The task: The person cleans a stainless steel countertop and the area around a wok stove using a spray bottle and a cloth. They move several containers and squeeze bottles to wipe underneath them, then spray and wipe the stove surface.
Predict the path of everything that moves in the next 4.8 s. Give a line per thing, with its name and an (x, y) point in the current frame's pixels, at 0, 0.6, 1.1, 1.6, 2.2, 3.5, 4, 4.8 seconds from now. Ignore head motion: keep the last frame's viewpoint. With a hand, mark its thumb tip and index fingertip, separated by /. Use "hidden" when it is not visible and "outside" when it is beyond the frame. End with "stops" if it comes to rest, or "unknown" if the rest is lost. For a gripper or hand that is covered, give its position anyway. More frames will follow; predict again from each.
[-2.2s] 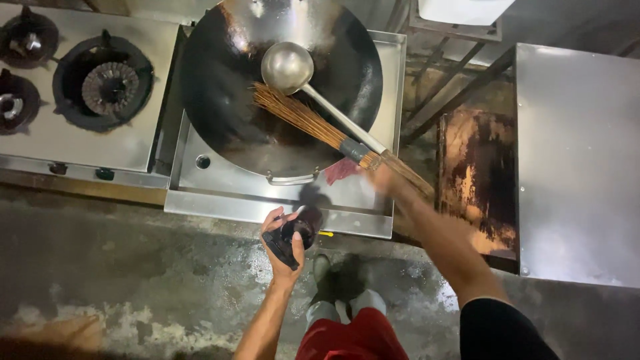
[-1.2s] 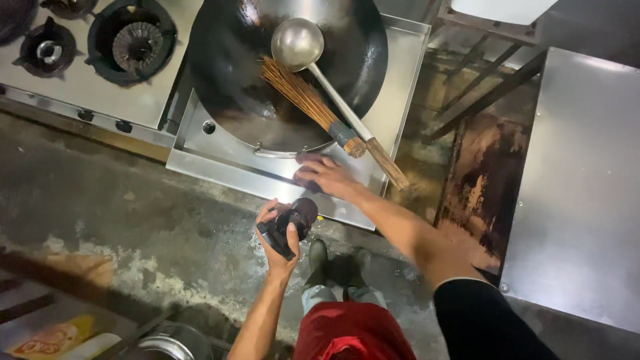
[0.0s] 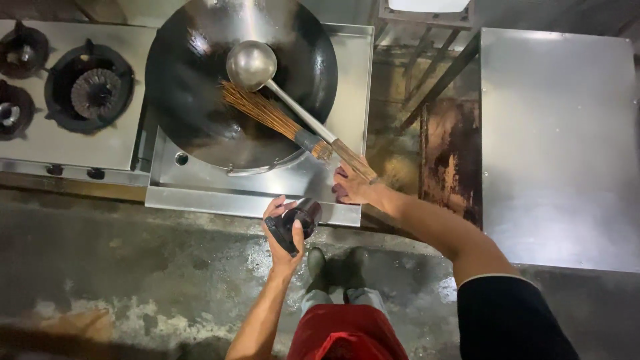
maroon cleaning cloth: (340, 185) (387, 105) (437, 114) (414, 119) (426, 132) (403, 135) (341, 127) (340, 47)
dark spray bottle: (294, 224) (297, 225) (317, 219) (320, 220) (326, 220) (319, 220) (280, 221) (309, 190)
left hand: (299, 221)/(284, 210) (303, 224)/(288, 212) (323, 219)/(307, 208) (328, 217)/(311, 210) (335, 218)/(318, 211) (325, 210)/(309, 199) (286, 215)/(271, 203) (317, 190)/(305, 177)
right hand: (343, 197)/(339, 178) (379, 116)/(391, 88) (441, 97)/(448, 87) (414, 90)/(412, 105) (423, 122)/(432, 119) (403, 138)/(404, 120) (354, 164)/(351, 154) (347, 55)/(348, 41)

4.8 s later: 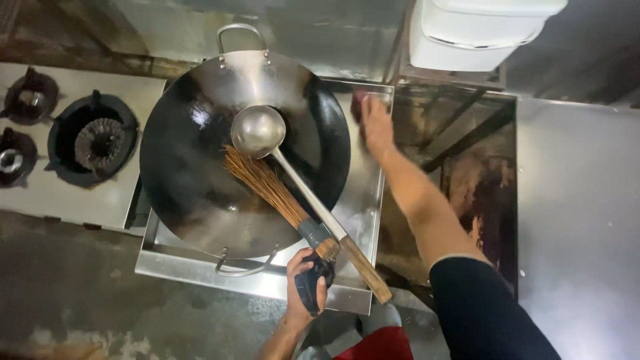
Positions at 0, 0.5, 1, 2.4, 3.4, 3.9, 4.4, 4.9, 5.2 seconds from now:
maroon cleaning cloth: (359, 104) (365, 138) (346, 234) (269, 251) (216, 225) (332, 227) (336, 240) (346, 248) (343, 236)
dark spray bottle: (315, 280) (305, 286) (263, 319) outside (107, 351) (178, 344) (209, 341) (216, 339) (211, 335)
left hand: (323, 280)/(311, 264) (315, 286)/(304, 270) (273, 321)/(261, 304) outside (114, 352)/(99, 340) (183, 347)/(169, 335) (215, 343)/(199, 331) (221, 338)/(205, 325) (215, 336)/(198, 322)
right hand: (366, 113)/(369, 99) (367, 158)/(360, 137) (354, 243)/(350, 234) (281, 255)/(281, 246) (226, 239)/(218, 234) (360, 202)/(338, 203) (345, 242)/(348, 239) (348, 252)/(350, 228) (342, 249)/(355, 219)

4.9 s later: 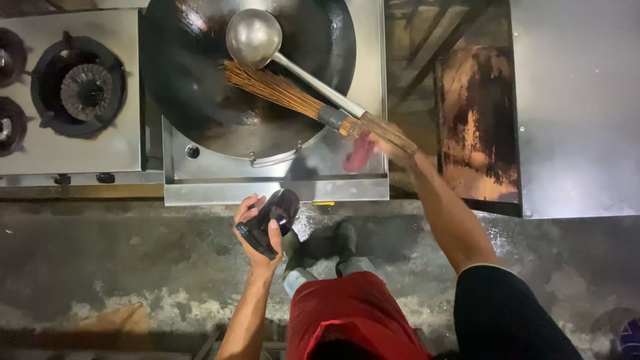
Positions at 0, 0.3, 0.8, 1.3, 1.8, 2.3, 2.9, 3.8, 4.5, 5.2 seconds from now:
maroon cleaning cloth: (359, 152) (353, 144) (269, 167) (204, 113) (195, 36) (176, 77) (200, 173) (201, 142) (330, 158) (312, 171)
dark spray bottle: (270, 221) (264, 220) (185, 218) (101, 205) (88, 187) (83, 184) (83, 201) (88, 203) (153, 209) (183, 223)
left hand: (274, 219)/(257, 212) (268, 219)/(249, 212) (187, 216)/(171, 210) (109, 204)/(94, 195) (98, 193)/(78, 180) (87, 188)/(73, 177) (81, 201)/(67, 194) (87, 200)/(73, 194) (152, 204)/(133, 195) (183, 219)/(166, 207)
right hand: (362, 155)/(359, 133) (354, 156)/(362, 126) (269, 179)/(274, 172) (200, 140)/(203, 113) (200, 56)/(196, 30) (182, 97)/(177, 92) (205, 179)/(197, 178) (205, 153)/(196, 148) (336, 152)/(330, 155) (305, 161)/(305, 159)

